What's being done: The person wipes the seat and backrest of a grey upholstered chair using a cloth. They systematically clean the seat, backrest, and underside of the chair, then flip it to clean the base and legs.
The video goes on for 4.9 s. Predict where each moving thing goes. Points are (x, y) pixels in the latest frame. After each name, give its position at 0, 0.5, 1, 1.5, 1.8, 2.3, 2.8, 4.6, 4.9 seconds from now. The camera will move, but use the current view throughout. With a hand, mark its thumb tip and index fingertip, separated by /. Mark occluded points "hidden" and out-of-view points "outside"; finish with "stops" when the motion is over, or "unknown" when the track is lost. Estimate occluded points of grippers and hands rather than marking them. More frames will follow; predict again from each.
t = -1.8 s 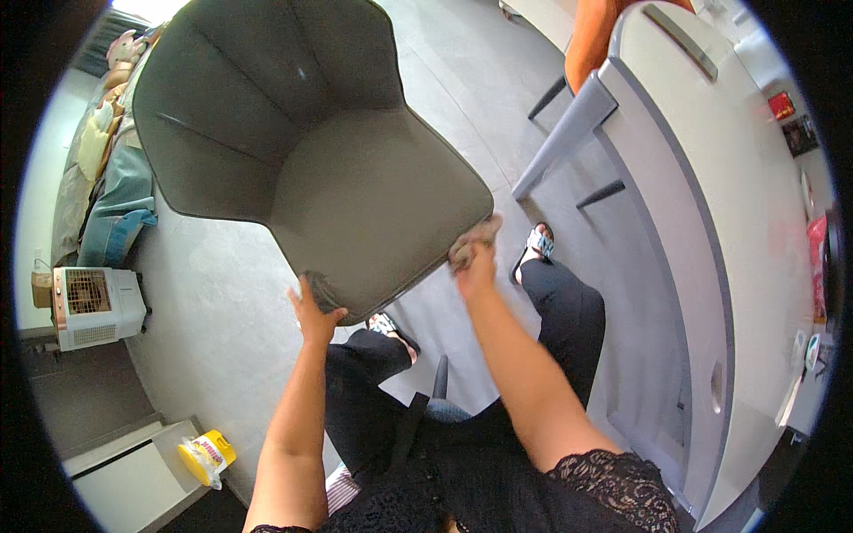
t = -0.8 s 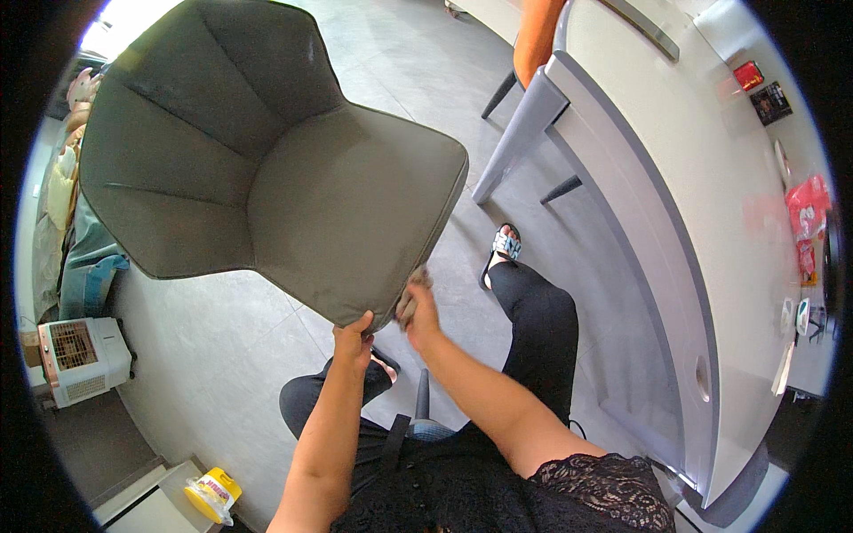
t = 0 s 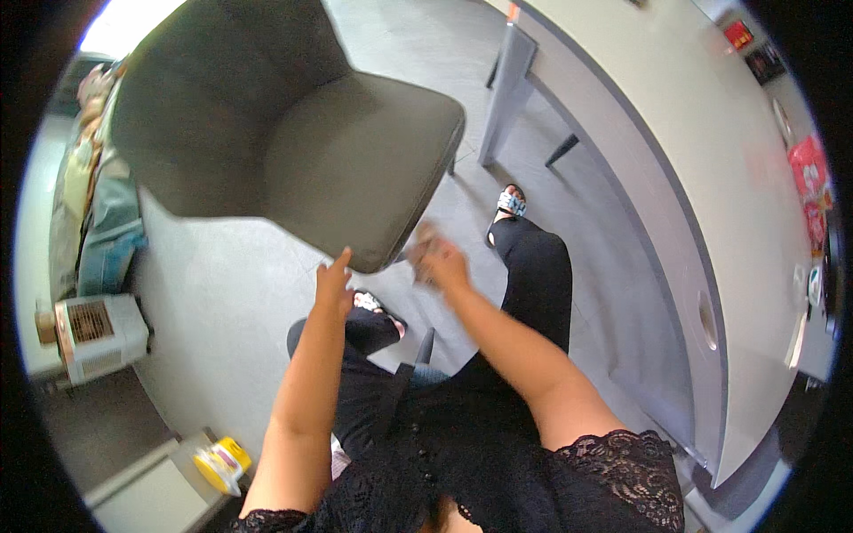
grey upholstered chair: (287, 131) (308, 117) (308, 117) (308, 117) (308, 117) (308, 117) (289, 123) (286, 121) (283, 130)
beige and pink cloth: (424, 251) (443, 253) (383, 226) (309, 263) (306, 225) (283, 72) (324, 85) (217, 194) (332, 68)
left hand: (347, 250)/(328, 263) (302, 293)/(307, 289) (334, 292)/(339, 286) (291, 262)/(290, 264) (264, 248)/(258, 255) (168, 191)/(129, 205) (166, 191)/(133, 184) (159, 187)/(138, 185) (166, 183)/(136, 182)
right hand: (419, 256)/(421, 248) (442, 243)/(437, 221) (383, 231)/(373, 209) (326, 257)/(299, 261) (308, 243)/(293, 240) (319, 62)/(282, 62) (339, 93)/(321, 91) (227, 214)/(213, 202) (334, 72)/(325, 69)

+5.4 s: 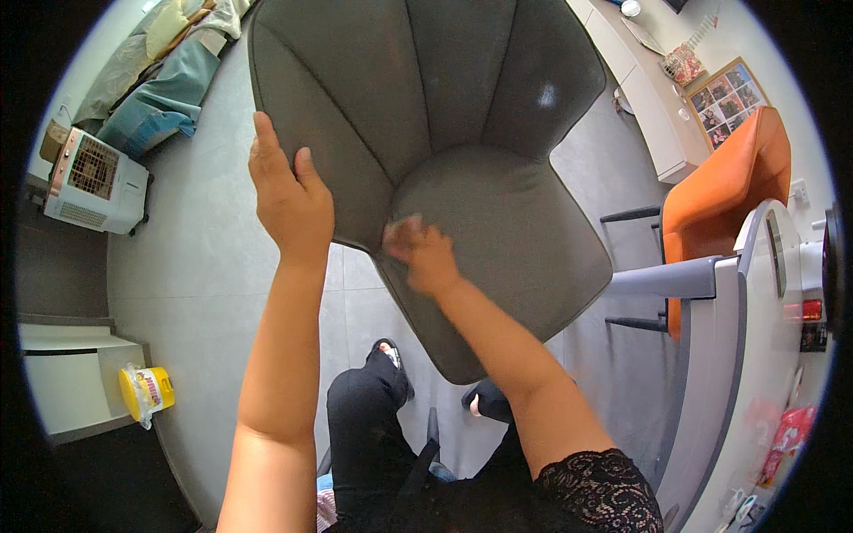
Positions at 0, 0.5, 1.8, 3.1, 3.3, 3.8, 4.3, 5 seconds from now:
grey upholstered chair: (433, 160) (433, 159) (434, 172) (454, 184) (453, 186) (453, 207) (456, 225) (457, 257)
beige and pink cloth: (403, 236) (509, 163) (442, 240) (606, 261) (608, 313) (490, 358) (424, 334) (473, 391)
left hand: (304, 151)/(262, 114) (305, 151)/(265, 114) (296, 151)/(258, 114) (295, 148)/(257, 115) (297, 150)/(259, 117) (300, 146)/(263, 113) (309, 145)/(267, 111) (411, 368)/(414, 349)
right hand: (419, 265)/(392, 244) (521, 177)/(511, 158) (450, 264)/(424, 233) (604, 281)/(607, 259) (613, 307)/(612, 299) (475, 376)/(467, 365) (427, 353)/(405, 345) (487, 405)/(471, 393)

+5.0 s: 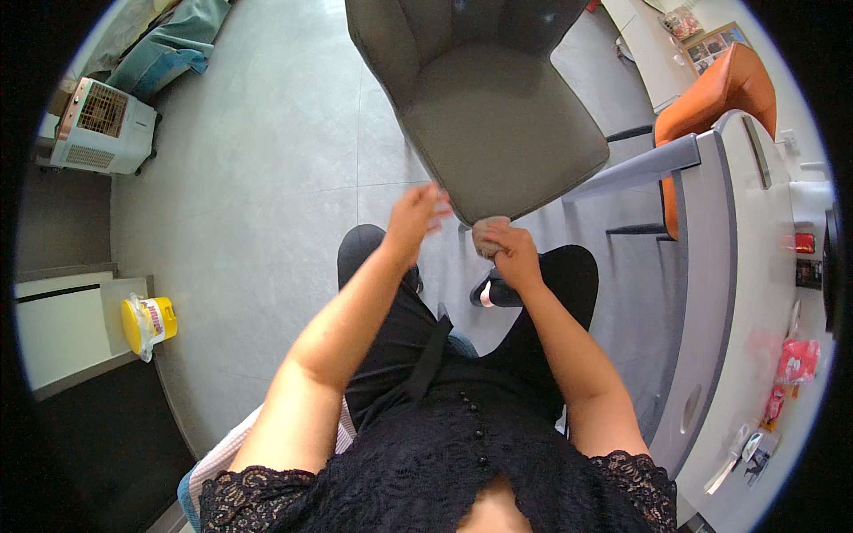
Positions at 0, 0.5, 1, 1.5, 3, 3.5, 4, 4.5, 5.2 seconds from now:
grey upholstered chair: (477, 87) (477, 87) (477, 87) (477, 87) outside outside outside outside outside
beige and pink cloth: (489, 235) (516, 205) (469, 164) outside outside outside outside outside outside
left hand: (435, 192)/(436, 187) (388, 176)/(385, 171) (442, 191)/(433, 181) outside outside outside outside outside outside/(461, 0)
right hand: (502, 250)/(487, 236) (530, 221)/(524, 197) (483, 184)/(468, 171) (429, 17)/outside outside outside outside outside outside

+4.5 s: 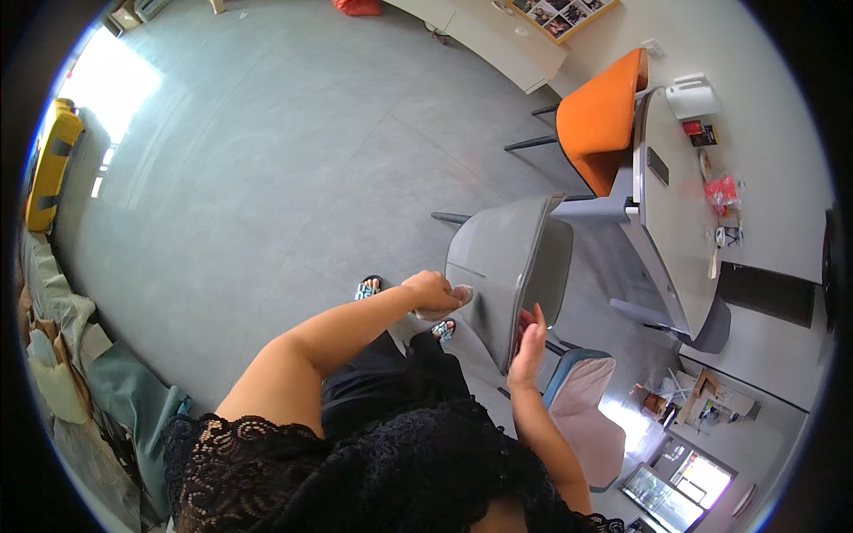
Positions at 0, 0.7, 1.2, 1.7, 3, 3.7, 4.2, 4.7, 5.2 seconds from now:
grey upholstered chair: (513, 273) (502, 237) (478, 239) (474, 241) (486, 208) (472, 227) (469, 253) (486, 271) (473, 284)
beige and pink cloth: (453, 298) (468, 245) (461, 243) (491, 213) (502, 207) (502, 227) (449, 245) (443, 270) (460, 274)
left hand: (459, 300)/(443, 301) (470, 253)/(465, 254) (461, 243)/(462, 247) (489, 222)/(491, 214) (501, 196)/(498, 205) (502, 230)/(497, 235) (443, 238)/(444, 246) (437, 266)/(438, 272) (453, 270)/(454, 273)
right hand: (535, 327)/(532, 307) (495, 297)/(534, 259) (499, 255)/(493, 233) (495, 248)/(493, 232) (485, 233)/(484, 215) (490, 228)/(485, 217) (488, 203)/(491, 202) (496, 196)/(503, 199) (494, 310)/(494, 304)

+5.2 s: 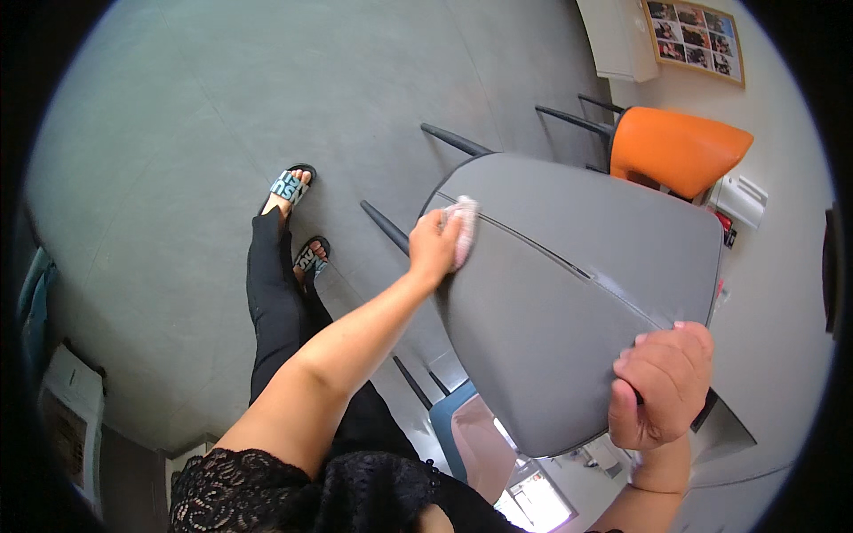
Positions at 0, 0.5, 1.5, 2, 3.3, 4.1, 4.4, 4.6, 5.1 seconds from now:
grey upholstered chair: (570, 293) (555, 291) (561, 308) (587, 322) (573, 360) (574, 361) (565, 356) (568, 357) (572, 347)
beige and pink cloth: (461, 228) (471, 242) (578, 322) (599, 345) (527, 388) (509, 360) (551, 431) (470, 325) (591, 395)
left hand: (457, 216)/(452, 221) (468, 240)/(455, 239) (574, 327)/(556, 311) (600, 361)/(576, 329) (533, 396)/(510, 371) (517, 358)/(497, 344) (552, 430)/(545, 414) (466, 314)/(455, 317) (590, 394)/(576, 372)
right hand: (614, 378)/(623, 371) (657, 407)/(652, 405) (653, 403)/(647, 401) (668, 403)/(655, 391) (673, 396)/(657, 383) stops

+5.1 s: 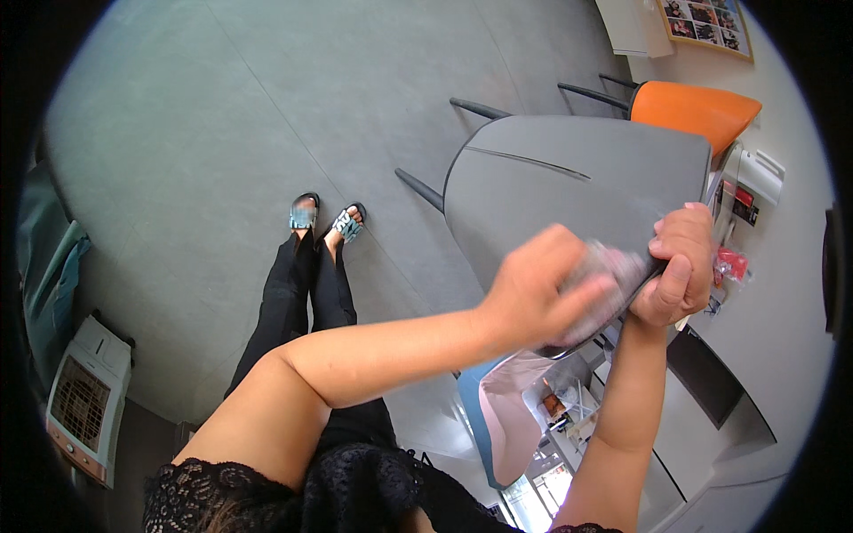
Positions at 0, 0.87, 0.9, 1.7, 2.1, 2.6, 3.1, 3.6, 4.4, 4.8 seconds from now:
grey upholstered chair: (570, 213) (591, 214) (595, 214) (590, 205) (593, 189) (594, 184) (598, 176) (603, 177) (627, 178) (627, 178)
beige and pink cloth: (602, 286) (567, 208) (559, 203) (652, 140) (664, 158) (695, 179) (631, 122) (641, 122) (670, 93) (708, 85)
left hand: (601, 283)/(586, 265) (569, 192)/(548, 200) (558, 182)/(537, 192) (659, 153)/(630, 138) (678, 174)/(642, 160) (699, 184)/(678, 163) (645, 130)/(616, 132) (653, 132)/(626, 131) (690, 94)/(662, 88) (686, 53)/(677, 56)
right hand: (673, 255)/(658, 249) (686, 277)/(695, 212) (687, 282)/(703, 211) (702, 202)/(703, 187) (694, 204)/(702, 190) (694, 209)/(703, 198) (693, 208)/(701, 196) (694, 208)/(697, 197) (718, 160)/(725, 168) (734, 106)/(736, 113)

